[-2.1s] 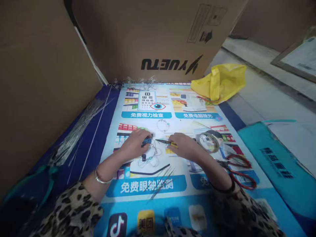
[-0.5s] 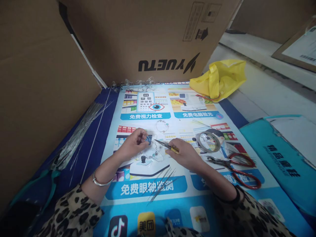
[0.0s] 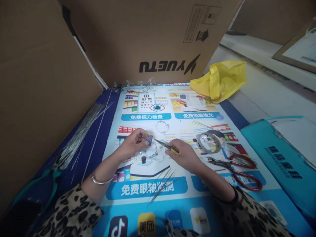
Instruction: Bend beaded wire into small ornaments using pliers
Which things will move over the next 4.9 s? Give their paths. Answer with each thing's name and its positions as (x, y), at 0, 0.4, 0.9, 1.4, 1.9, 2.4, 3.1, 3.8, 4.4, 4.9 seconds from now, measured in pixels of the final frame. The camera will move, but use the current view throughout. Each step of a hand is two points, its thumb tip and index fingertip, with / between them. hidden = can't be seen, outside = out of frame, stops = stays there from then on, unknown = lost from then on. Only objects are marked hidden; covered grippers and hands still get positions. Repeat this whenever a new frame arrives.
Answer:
left hand: (149, 143)/(146, 138) (151, 143)/(150, 137) (148, 139)/(150, 139) (149, 140)/(150, 140) (146, 136)/(148, 137) (145, 136)/(148, 138) (148, 142)/(149, 141) (148, 143)/(148, 144) (149, 144)/(149, 144) (148, 139)/(147, 144)

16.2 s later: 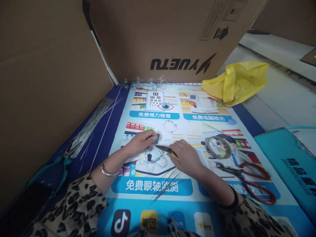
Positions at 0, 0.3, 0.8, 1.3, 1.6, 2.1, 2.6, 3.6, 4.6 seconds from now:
yellow-handled needle-nose pliers: (170, 150) (170, 150) (170, 150) (173, 146) (172, 146) (171, 146) (175, 143) (174, 143) (173, 143)
small beaded wire ornament: (155, 142) (155, 141) (151, 136) (154, 136) (154, 137) (154, 137) (154, 135) stops
left hand: (157, 138)/(156, 142) (157, 139)/(156, 142) (153, 134)/(152, 137) (153, 135)/(152, 138) (153, 136)/(153, 139) stops
right hand: (169, 154)/(169, 151) (169, 154)/(169, 151) (169, 154)/(169, 151) (171, 150)/(170, 146) (170, 150)/(170, 146) (170, 150)/(170, 146) (172, 145)/(172, 144) (172, 145)/(172, 143) (169, 145)/(170, 143)

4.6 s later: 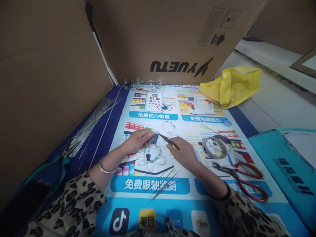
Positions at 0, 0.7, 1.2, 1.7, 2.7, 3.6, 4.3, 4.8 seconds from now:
yellow-handled needle-nose pliers: (171, 143) (172, 137) (169, 137) (169, 139) stops
small beaded wire ornament: (155, 134) (154, 132) (151, 142) (160, 152) (157, 168) (162, 162) (158, 158) (156, 151)
left hand: (153, 134)/(153, 141) (152, 132)/(151, 136) (150, 145)/(153, 143) (169, 185)/(169, 158) (157, 190)/(163, 177) (161, 183)/(166, 165) (159, 169)/(159, 165) (157, 161)/(157, 161)
right hand: (168, 145)/(169, 144) (168, 139)/(169, 139) (166, 139)/(167, 139) (166, 141)/(166, 141) stops

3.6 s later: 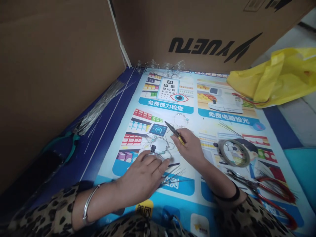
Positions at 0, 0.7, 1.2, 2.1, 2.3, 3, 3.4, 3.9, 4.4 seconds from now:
yellow-handled needle-nose pliers: (177, 134) (177, 134) (178, 135) (181, 146) stops
small beaded wire ornament: (166, 157) (163, 152) (162, 145) (161, 140) (161, 139) (161, 140) (160, 139) (163, 141) (162, 139)
left hand: (163, 178)/(171, 162) (162, 164)/(163, 160) (161, 155)/(161, 155) (158, 141)/(155, 141) (157, 141)/(155, 142) (159, 143)/(157, 143) (164, 145)/(163, 144) (164, 145)/(160, 148) (161, 140)/(160, 143)
right hand: (172, 136)/(174, 135) (173, 136)/(174, 136) (174, 137)/(175, 138) (180, 149)/(181, 147) (178, 150)/(180, 147) (178, 150)/(179, 147) (178, 150)/(179, 146) (178, 150)/(178, 147) (181, 151)/(181, 147)

